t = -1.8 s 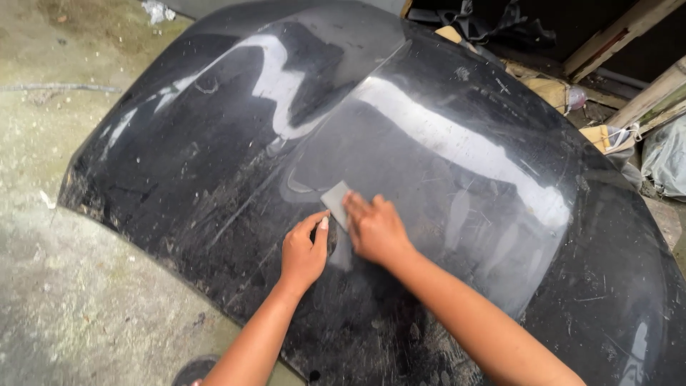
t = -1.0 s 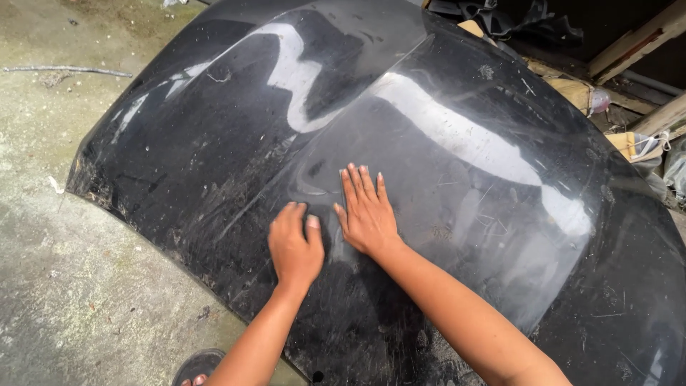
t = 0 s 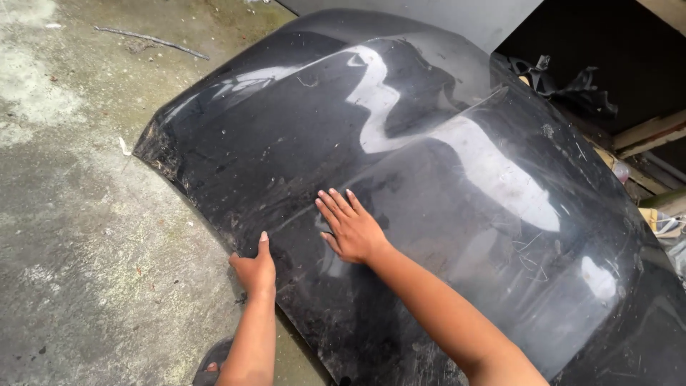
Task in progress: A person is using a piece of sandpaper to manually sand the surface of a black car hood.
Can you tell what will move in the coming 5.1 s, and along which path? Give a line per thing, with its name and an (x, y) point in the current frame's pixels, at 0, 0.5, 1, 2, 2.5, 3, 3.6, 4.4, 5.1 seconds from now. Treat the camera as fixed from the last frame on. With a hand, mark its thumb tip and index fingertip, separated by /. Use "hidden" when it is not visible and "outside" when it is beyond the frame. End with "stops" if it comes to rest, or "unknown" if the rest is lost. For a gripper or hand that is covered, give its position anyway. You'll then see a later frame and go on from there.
gray sandpaper piece: hidden hidden (397, 213) (442, 192) (425, 187) (426, 178) (443, 169) (402, 175) (393, 173)
left hand: (263, 236)/(235, 257) (325, 222)/(281, 212) (351, 229)/(333, 206) (393, 265)/(403, 232) (372, 231)/(376, 201) (365, 241)/(372, 205) (362, 242)/(371, 206) (362, 230)/(373, 202) (363, 232)/(373, 201)
right hand: (321, 235)/(317, 200) (342, 224)/(345, 194) (381, 234)/(387, 216) (438, 209)/(437, 190) (414, 201)/(418, 184) (424, 197)/(423, 176) (443, 195)/(442, 169) (405, 201)/(398, 175) (398, 197)/(391, 171)

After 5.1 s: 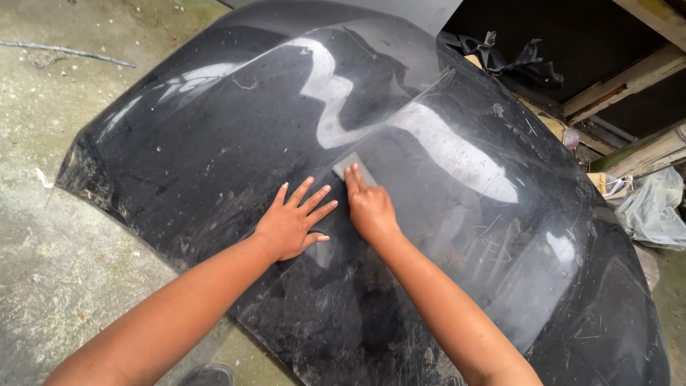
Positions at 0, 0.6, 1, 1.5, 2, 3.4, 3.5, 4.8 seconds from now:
gray sandpaper piece: (352, 170) (366, 152) (365, 152) (404, 153) (401, 164) (401, 163) (405, 159) (391, 157)
right hand: (360, 196)/(349, 169) (372, 180)/(366, 151) (368, 182)/(363, 153) (410, 183)/(404, 153) (401, 192)/(400, 164) (398, 195)/(399, 164) (405, 189)/(404, 160) (391, 187)/(390, 158)

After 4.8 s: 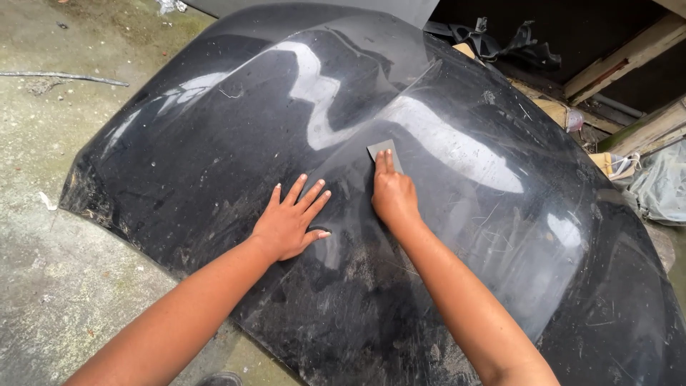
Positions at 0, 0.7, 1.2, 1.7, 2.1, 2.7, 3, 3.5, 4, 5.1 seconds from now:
gray sandpaper piece: (384, 154) (402, 120) (396, 129) (402, 124) (393, 113) (373, 134) (377, 117) (387, 108) (395, 113) (383, 114)
left hand: (328, 234)/(327, 194) (332, 227)/(328, 195) (337, 217)/(330, 187) (339, 215)/(329, 182) stops
right hand: (386, 185)/(383, 156) (401, 151)/(401, 119) (395, 162)/(395, 130) (400, 154)/(401, 125) (392, 144)/(392, 114) (375, 160)/(370, 132) (378, 148)/(375, 117) (390, 139)/(389, 109) (396, 144)/(394, 113) (386, 143)/(382, 113)

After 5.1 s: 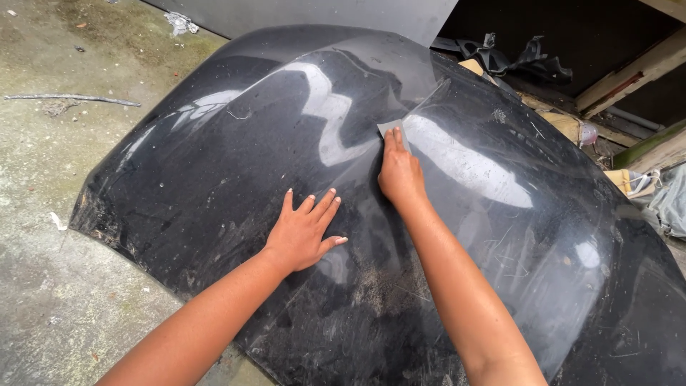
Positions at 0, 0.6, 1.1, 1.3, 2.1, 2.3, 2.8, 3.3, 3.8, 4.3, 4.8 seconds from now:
gray sandpaper piece: (392, 134) (393, 132) (370, 150) (375, 144) (356, 169) (349, 177) (386, 162) (370, 169) (390, 146) (382, 139) (378, 162)
right hand: (395, 164)/(391, 134) (397, 164)/(392, 132) (377, 176)/(366, 150) (379, 174)/(371, 146) (365, 189)/(351, 164) (355, 204)/(341, 178) (392, 193)/(383, 161) (377, 198)/(364, 169) (391, 179)/(387, 147) (389, 166)/(378, 139) (402, 164)/(388, 151)

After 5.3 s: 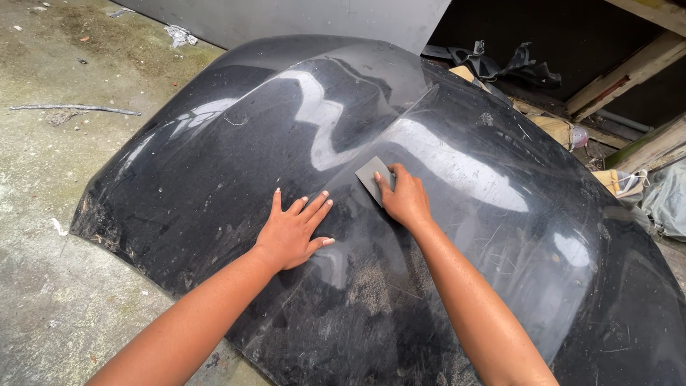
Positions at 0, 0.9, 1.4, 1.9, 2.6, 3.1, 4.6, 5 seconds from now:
gray sandpaper piece: (375, 178) (379, 178) (383, 174) (385, 173) (385, 176) (384, 167) (397, 153) (398, 153)
right hand: (377, 175)/(386, 174) (382, 181)/(385, 173) (370, 188)/(388, 163) (373, 195)/(391, 162) (393, 205)/(390, 165) (374, 181)/(387, 163) (405, 174)/(402, 150) (404, 176)/(403, 151)

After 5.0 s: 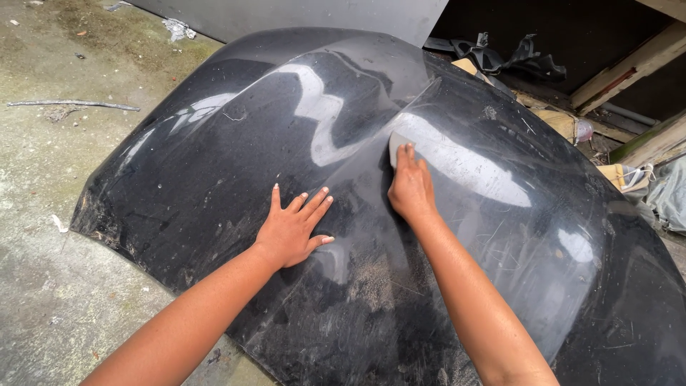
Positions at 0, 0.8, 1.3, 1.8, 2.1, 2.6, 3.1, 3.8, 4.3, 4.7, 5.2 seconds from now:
gray sandpaper piece: (400, 149) (403, 130) (402, 144) (417, 149) (419, 151) (417, 159) (419, 164) (426, 163) (414, 171) (399, 177) (401, 175)
left hand: (332, 239)/(330, 201) (333, 239)/(329, 202) (333, 239)/(330, 202) (333, 240)/(329, 203) (332, 239)/(329, 202) (332, 239)/(329, 202) (331, 240)/(329, 202) (332, 241)/(330, 202) (342, 238)/(331, 201) stops
right hand: (406, 172)/(404, 147) (407, 155)/(408, 128) (411, 170)/(406, 141) (431, 177)/(424, 148) (435, 180)/(426, 152) (433, 185)/(423, 156) (431, 190)/(426, 160) (439, 191)/(431, 161) (425, 195)/(420, 168) (410, 201)/(405, 173) (415, 196)/(408, 169)

